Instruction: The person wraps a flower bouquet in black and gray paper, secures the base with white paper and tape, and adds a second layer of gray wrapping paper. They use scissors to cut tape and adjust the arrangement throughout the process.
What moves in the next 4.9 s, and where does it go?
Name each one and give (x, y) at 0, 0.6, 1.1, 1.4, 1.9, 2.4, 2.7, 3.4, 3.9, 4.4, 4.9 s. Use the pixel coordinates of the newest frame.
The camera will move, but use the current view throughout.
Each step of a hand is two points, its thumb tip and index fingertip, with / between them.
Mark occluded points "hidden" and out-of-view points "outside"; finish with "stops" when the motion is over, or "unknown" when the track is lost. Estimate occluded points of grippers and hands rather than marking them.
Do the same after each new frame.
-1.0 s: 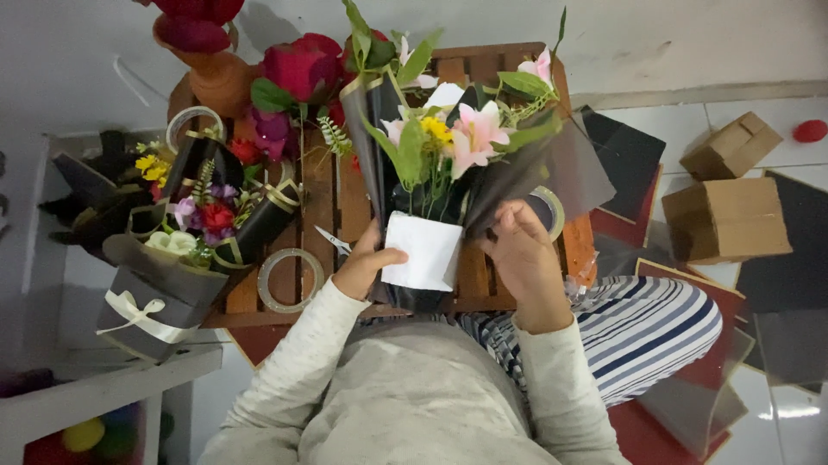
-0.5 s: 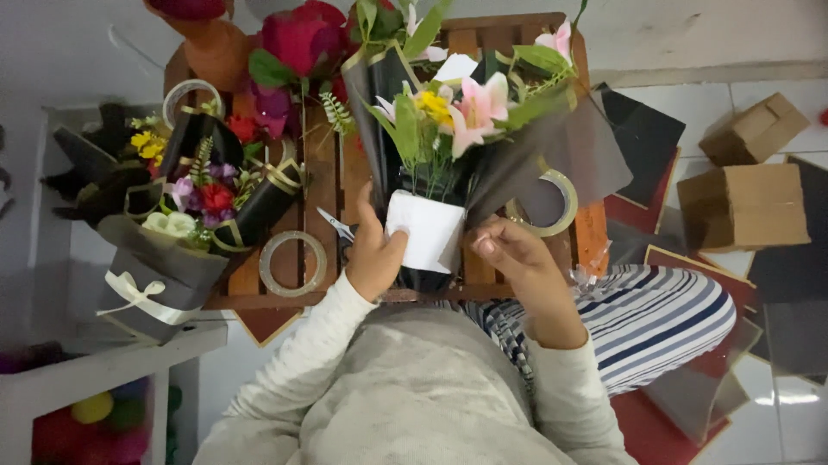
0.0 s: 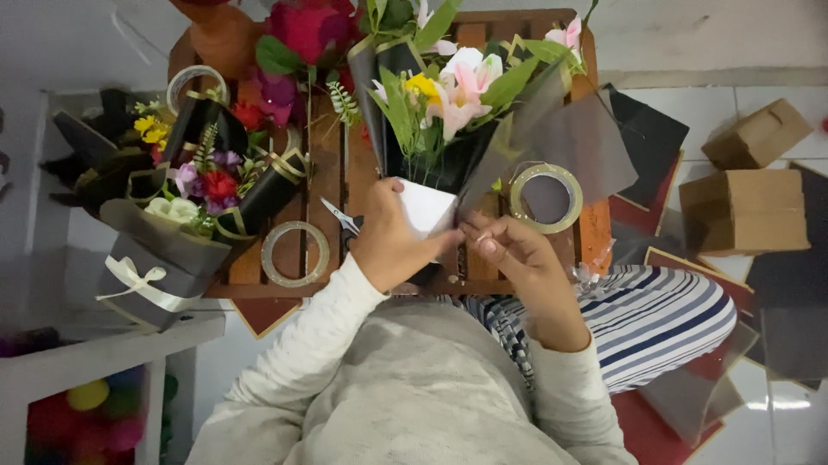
pink lily bouquet in black and gray wrap with white base: (437, 136) (423, 129) (420, 121) (422, 120) (431, 121) (433, 125) (440, 130) (432, 126) (435, 133) (464, 140) (477, 157)
left hand: (456, 235)/(403, 193) (434, 216)/(385, 172) (425, 215)/(380, 172) (428, 218)/(386, 171) (428, 222)/(384, 178) (433, 227)/(381, 184) (432, 230)/(383, 185) (435, 231)/(387, 183) (427, 205)/(378, 166) (450, 215)/(388, 178) (449, 231)/(427, 164)
right hand: (481, 237)/(474, 246) (451, 234)/(446, 240) (445, 220)/(436, 223) (443, 219)/(440, 182) (434, 209)/(466, 200) (437, 210)/(499, 164) (428, 212)/(520, 144) (464, 212)/(501, 156) (454, 205)/(491, 148) (453, 205)/(486, 176) (451, 207)/(499, 158)

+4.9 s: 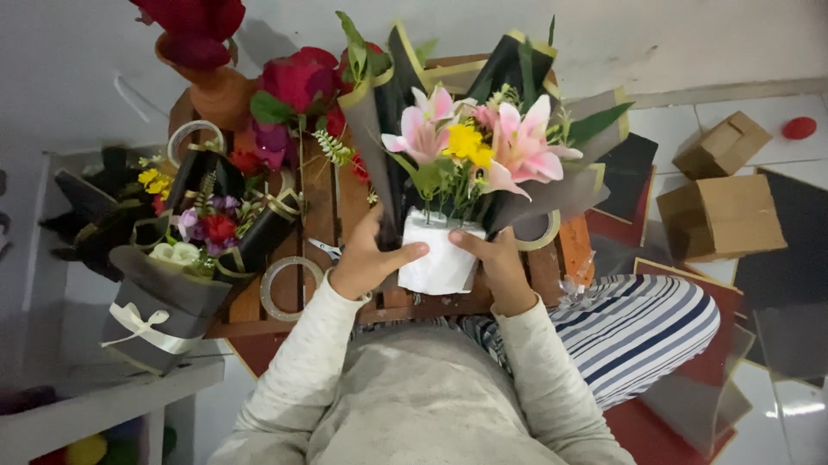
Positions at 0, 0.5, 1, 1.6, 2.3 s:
pink lily bouquet in black and gray wrap with white base: (455, 181) (465, 183) (464, 187) (458, 198) (454, 200)
left hand: (435, 251)/(410, 191) (427, 239)/(406, 190) (430, 238)/(402, 204) (427, 244)/(387, 215) (419, 258)/(391, 223)
right hand: (435, 228)/(476, 181) (514, 211)/(518, 183) (589, 196)/(596, 156) (595, 200)/(640, 178) (603, 199)/(615, 181)

